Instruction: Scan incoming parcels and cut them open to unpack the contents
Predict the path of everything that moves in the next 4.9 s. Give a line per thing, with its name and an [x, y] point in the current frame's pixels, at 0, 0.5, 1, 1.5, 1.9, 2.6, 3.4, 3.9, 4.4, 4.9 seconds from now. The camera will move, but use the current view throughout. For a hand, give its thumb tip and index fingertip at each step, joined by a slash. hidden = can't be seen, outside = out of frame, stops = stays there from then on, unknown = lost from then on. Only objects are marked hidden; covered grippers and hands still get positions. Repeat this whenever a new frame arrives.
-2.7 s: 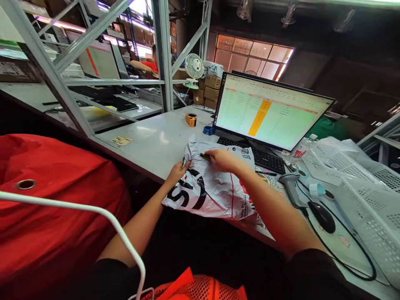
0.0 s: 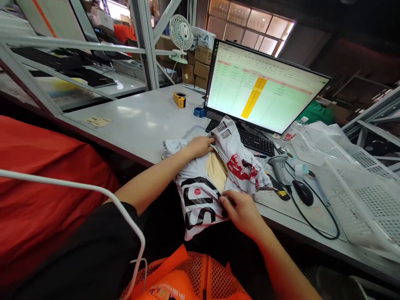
white courier mailer with red print and large black letters: [212, 179] [215, 178] [211, 176] [215, 173] [216, 177] [213, 176] [212, 176] [204, 177] [202, 171] [204, 182]
black and yellow utility knife: [279, 189] [273, 186] [246, 158] [250, 171] [269, 184] [271, 186] [273, 189] stops
left hand: [212, 147]/[213, 144] [210, 179]/[208, 171] [217, 208]/[226, 195] [202, 200]/[213, 196] [215, 170]/[215, 172] [213, 172]/[212, 177] [217, 178]/[212, 183] [222, 182]/[211, 183] [234, 189]/[224, 187] [210, 245]/[206, 246]
right hand: [222, 197]/[221, 198] [270, 187]/[272, 180] [252, 162]/[254, 159] [259, 173]/[256, 175] [270, 185]/[269, 185] [215, 170]/[216, 167] [215, 169]/[217, 166] [215, 160]/[217, 148] [216, 140]/[216, 137] [223, 134]/[221, 133]

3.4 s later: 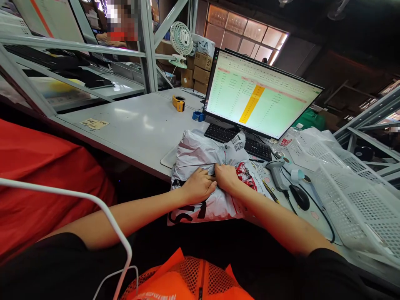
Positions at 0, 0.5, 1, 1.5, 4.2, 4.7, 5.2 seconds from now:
white courier mailer with red print and large black letters: [211, 182] [204, 183] [202, 177] [204, 189] hidden hidden [267, 231]
yellow and white beauty packet: hidden hidden hidden hidden [195, 183] [209, 228] [204, 209]
left hand: [216, 184]/[212, 189] [222, 188]/[212, 189] [234, 195]/[224, 193] [211, 254]/[207, 255] [199, 184]/[197, 179] [208, 209]/[208, 212] [206, 194]/[205, 190]
right hand: [214, 175]/[217, 171] [215, 166]/[217, 154] [216, 146]/[215, 143] [223, 140]/[221, 139] unknown

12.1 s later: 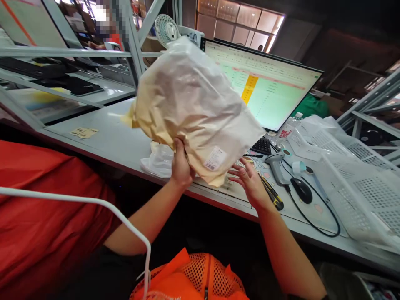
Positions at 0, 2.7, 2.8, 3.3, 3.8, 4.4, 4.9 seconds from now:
gray barcode scanner: [277, 168] [281, 169] [282, 170] [289, 163] [277, 159] [280, 168] [280, 175]
yellow and white beauty packet: [194, 112] [239, 184] stops
yellow and white beauty packet: [161, 163] [206, 146] [211, 164] [209, 168] [209, 168] [201, 161] [200, 164]
left hand: [176, 134]/[190, 131] [193, 175]/[199, 171] [194, 188]/[202, 188] [186, 193]/[192, 196] [184, 196]/[194, 190] [180, 174]/[181, 165] [179, 175]/[179, 167]
right hand: [239, 167]/[237, 157] [279, 180]/[284, 183] [282, 181]/[289, 186] [291, 173]/[298, 180] [274, 168]/[280, 173] [277, 166]/[285, 166] [245, 148]/[250, 143]

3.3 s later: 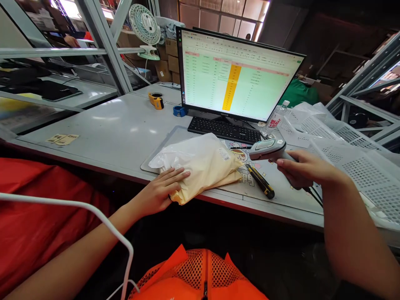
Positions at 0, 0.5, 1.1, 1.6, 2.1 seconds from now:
gray barcode scanner: [274, 152] [264, 149] [270, 157] [271, 164] [271, 164]
yellow and white beauty packet: [197, 164] [197, 165] [190, 158] stops
left hand: [174, 192]/[180, 194] [173, 195]/[182, 188] [167, 173]/[168, 164] stops
right hand: [275, 161]/[283, 168] [260, 158]/[267, 163] [267, 156]/[274, 156] [235, 141]/[239, 135] [235, 141]/[238, 137]

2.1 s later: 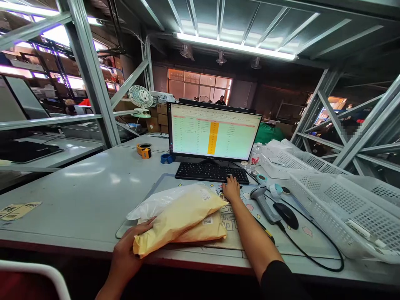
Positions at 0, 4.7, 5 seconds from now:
left hand: [152, 239]/[151, 226] [152, 241]/[165, 230] [139, 215]/[137, 227]
right hand: [224, 183]/[227, 177] [263, 208]/[268, 201] [260, 206]/[266, 200]

